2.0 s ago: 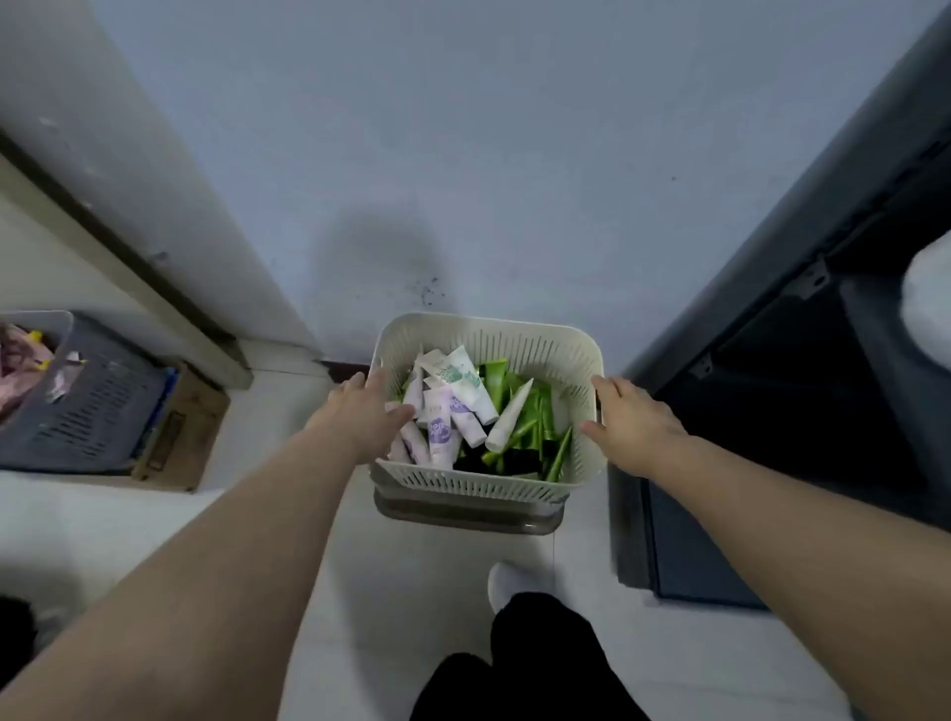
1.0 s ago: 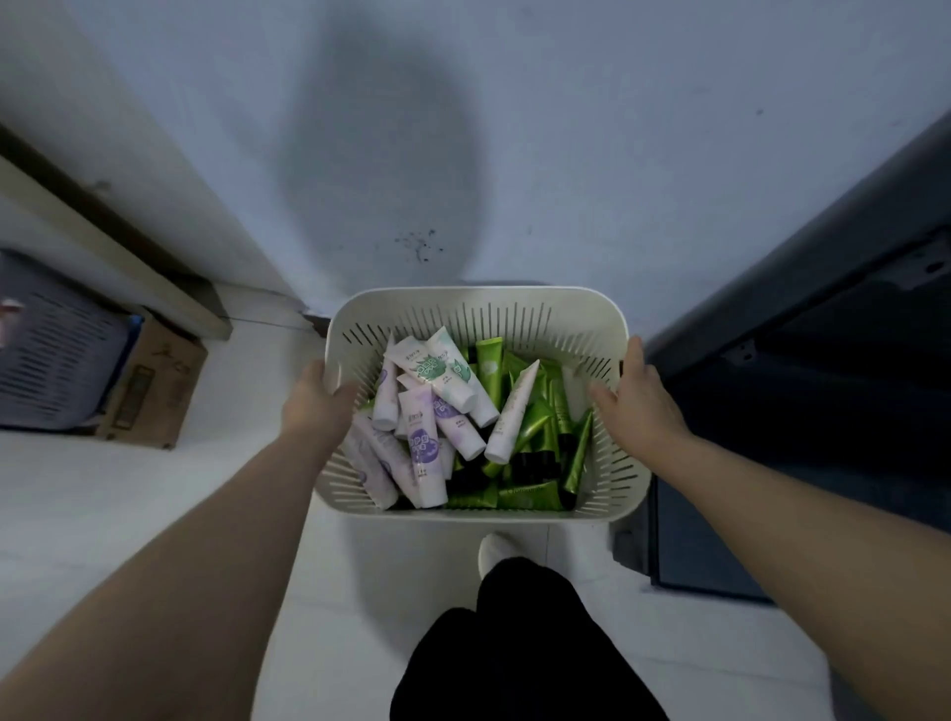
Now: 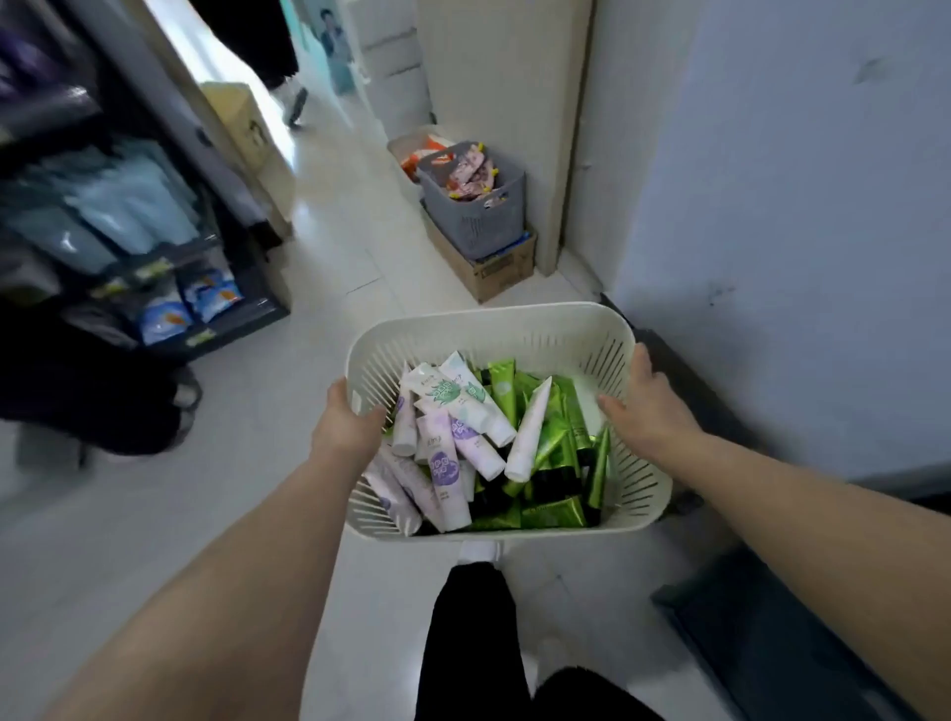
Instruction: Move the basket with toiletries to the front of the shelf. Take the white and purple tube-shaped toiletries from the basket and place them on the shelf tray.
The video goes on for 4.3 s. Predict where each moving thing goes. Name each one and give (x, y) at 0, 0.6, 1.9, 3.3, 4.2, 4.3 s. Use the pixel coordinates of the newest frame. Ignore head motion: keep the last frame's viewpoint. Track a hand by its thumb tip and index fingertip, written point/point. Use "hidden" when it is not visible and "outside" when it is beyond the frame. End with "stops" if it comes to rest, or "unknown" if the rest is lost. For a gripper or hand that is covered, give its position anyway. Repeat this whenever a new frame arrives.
cream slotted plastic basket: (502, 422) outside hidden hidden hidden hidden
white tube with green label: (447, 397) outside hidden hidden hidden hidden
white tube with green label: (478, 398) outside hidden hidden hidden hidden
white tube with green label: (528, 431) (258, 720) hidden hidden hidden hidden
white tube with purple label: (470, 442) outside hidden hidden hidden hidden
left hand: (380, 403)/(347, 377) outside unknown
right hand: (599, 394)/(634, 345) (221, 702)/(249, 586) unknown

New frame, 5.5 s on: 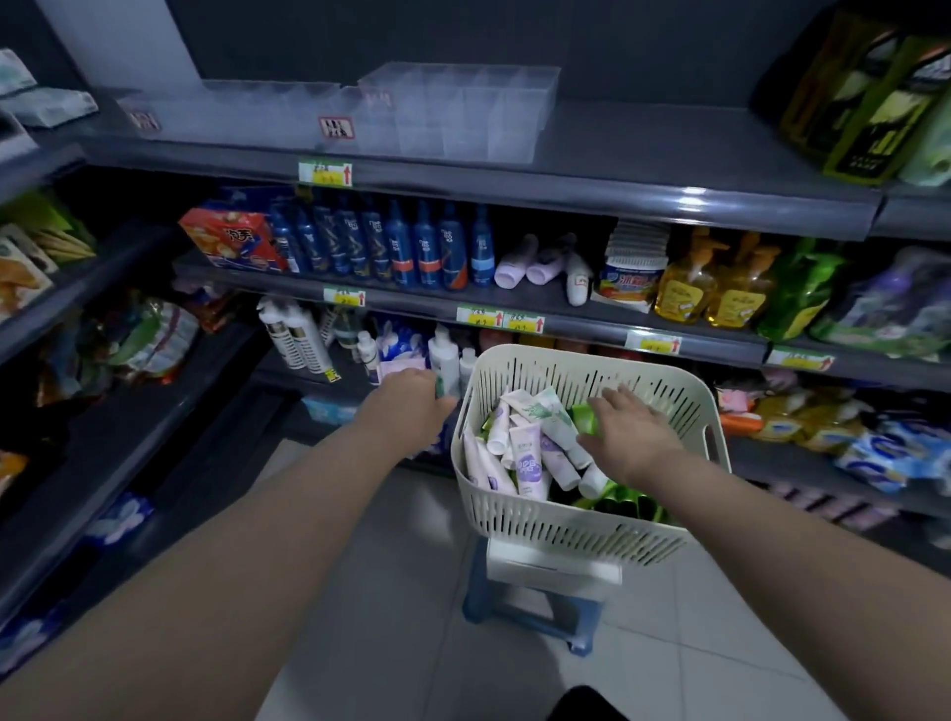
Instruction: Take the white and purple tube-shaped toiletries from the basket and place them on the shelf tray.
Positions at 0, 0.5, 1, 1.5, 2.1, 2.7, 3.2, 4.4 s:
white tube with green label: (544, 421) (544, 421) (536, 408) (536, 415) (614, 399) (660, 420) (648, 413) (322, 247)
white tube with green label: (565, 428) (565, 428) (565, 428) (565, 428) (565, 428) (577, 456) (598, 429) (217, 220)
left hand: (447, 392)/(427, 397) (462, 352)/(445, 364) (468, 361)/(452, 363) (481, 356)/(489, 354) (540, 397)/(537, 396) (580, 422)/(544, 408) (611, 432)/(599, 436) (239, 204)/(236, 193)
right hand: (576, 428)/(591, 391) (585, 402)/(596, 375) (552, 410)/(550, 391) (546, 414)/(551, 405) (615, 424)/(623, 397) (660, 407)/(675, 409) (647, 399)/(660, 391) (321, 226)/(344, 216)

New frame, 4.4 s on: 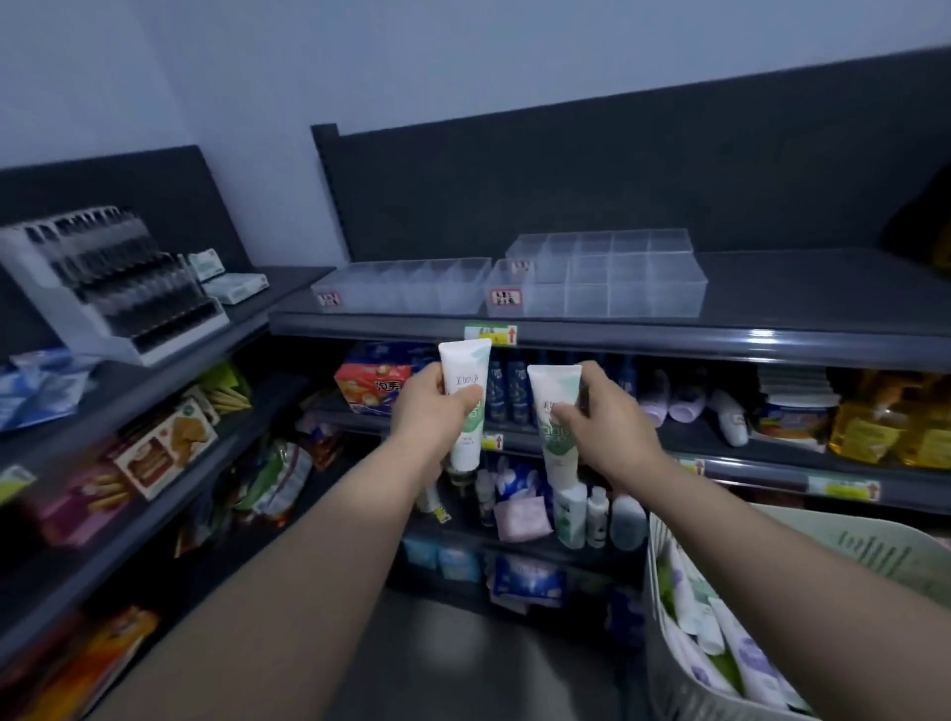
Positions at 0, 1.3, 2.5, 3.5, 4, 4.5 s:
white tube with green label: (557, 424) (466, 237) (465, 250) stops
white tube with green label: (467, 404) (428, 232) (430, 252) stops
left hand: (475, 386)/(470, 375) (419, 218)/(412, 201) (425, 220)/(418, 191) (625, 448)/(622, 418) (749, 524)/(733, 508) (737, 565)/(727, 560)
right hand: (554, 403)/(574, 393) (462, 218)/(471, 204) (464, 222)/(476, 197) (716, 473)/(731, 454) (849, 547)/(848, 529) (850, 610)/(813, 579)

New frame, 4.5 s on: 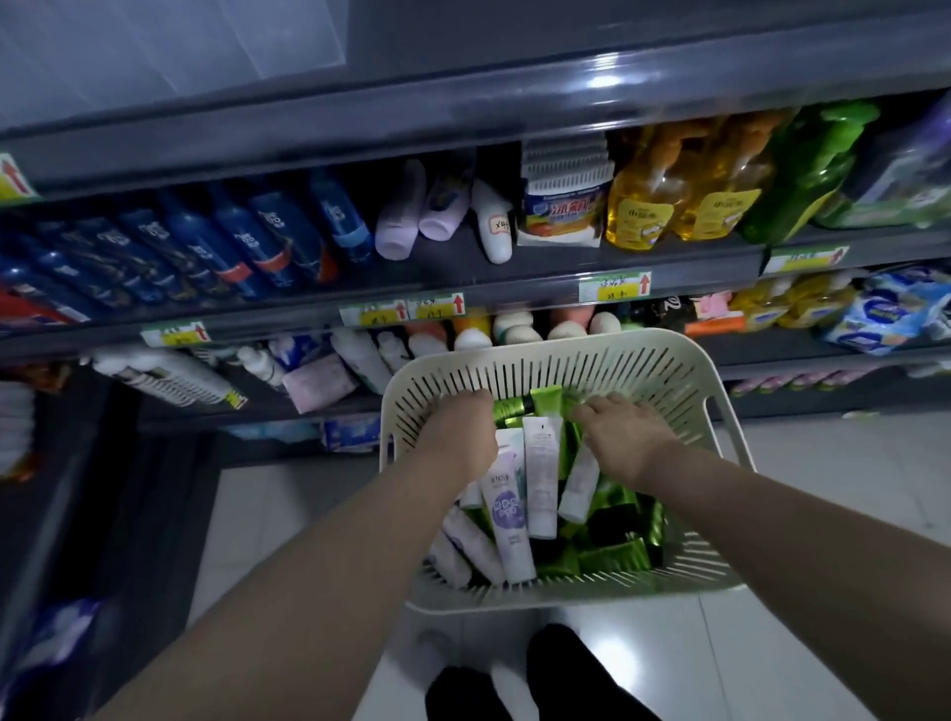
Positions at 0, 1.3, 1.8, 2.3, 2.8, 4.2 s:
white tube with green label: (510, 450) (544, 432) (554, 415) (532, 385) (193, 436) outside
white tube with green label: (471, 483) (473, 440) (505, 436) (473, 397) outside outside
left hand: (488, 424)/(483, 416) (467, 430)/(463, 408) (506, 430)/(497, 422) (468, 366)/(454, 344) outside outside
right hand: (597, 438)/(571, 407) (571, 389)/(555, 366) (579, 383)/(571, 376) (527, 338)/(521, 334) (121, 358)/(127, 347) outside

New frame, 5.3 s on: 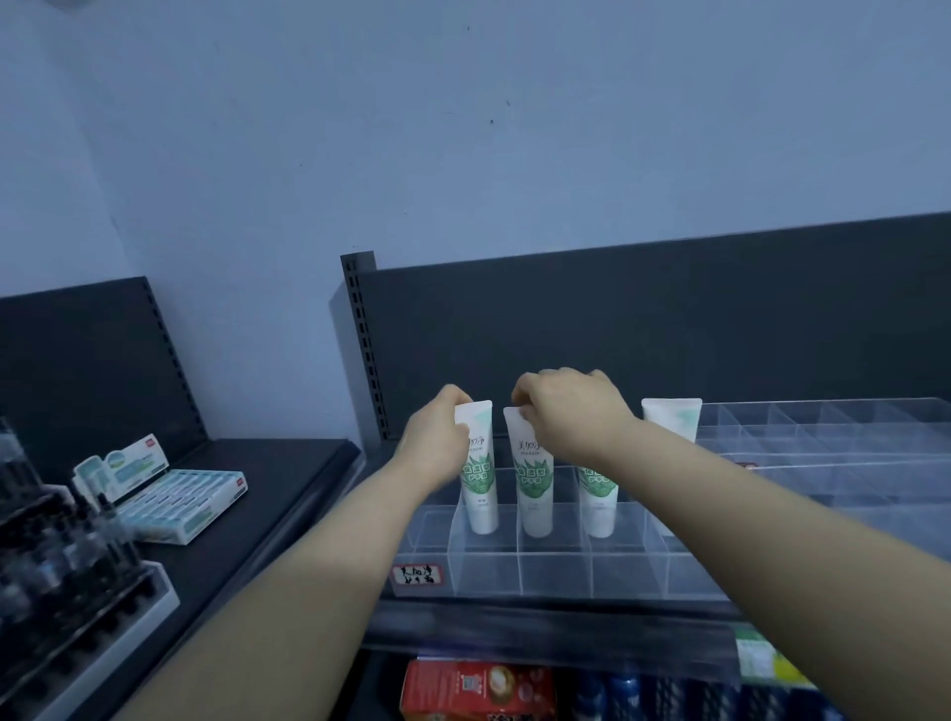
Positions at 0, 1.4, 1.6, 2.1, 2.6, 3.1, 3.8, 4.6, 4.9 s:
left hand: (453, 427)/(472, 412) (736, 652)/(705, 618) outside outside outside outside outside outside outside
right hand: (530, 402)/(516, 393) (915, 633)/(852, 591) outside outside outside outside outside outside outside

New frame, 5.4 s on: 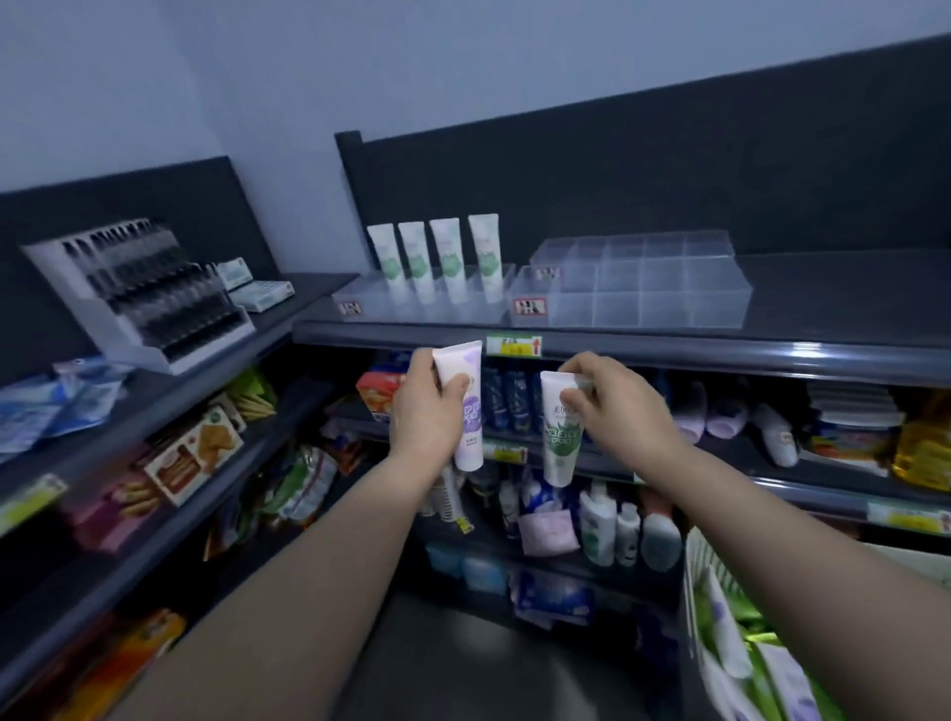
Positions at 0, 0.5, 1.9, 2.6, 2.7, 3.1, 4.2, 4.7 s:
white tube with green label: (560, 428) (457, 335) (357, 257) (360, 261) (360, 261) (360, 261) (360, 261) hidden
white tube with purple label: (465, 406) (375, 317) (318, 232) (327, 242) (333, 254) (332, 267) (345, 285) hidden
left hand: (458, 372)/(448, 372) (361, 280)/(354, 285) (316, 214)/(311, 215) (335, 229)/(328, 212) (342, 243)/(337, 226) (340, 261)/(339, 238) (605, 388)/(616, 381) (724, 510)/(745, 513)
right hand: (565, 389)/(561, 375) (453, 291)/(452, 282) (359, 221)/(359, 227) (359, 210)/(362, 208) (362, 224)/(363, 224) (387, 257)/(376, 253) (683, 422)/(683, 408) (869, 600)/(855, 578)

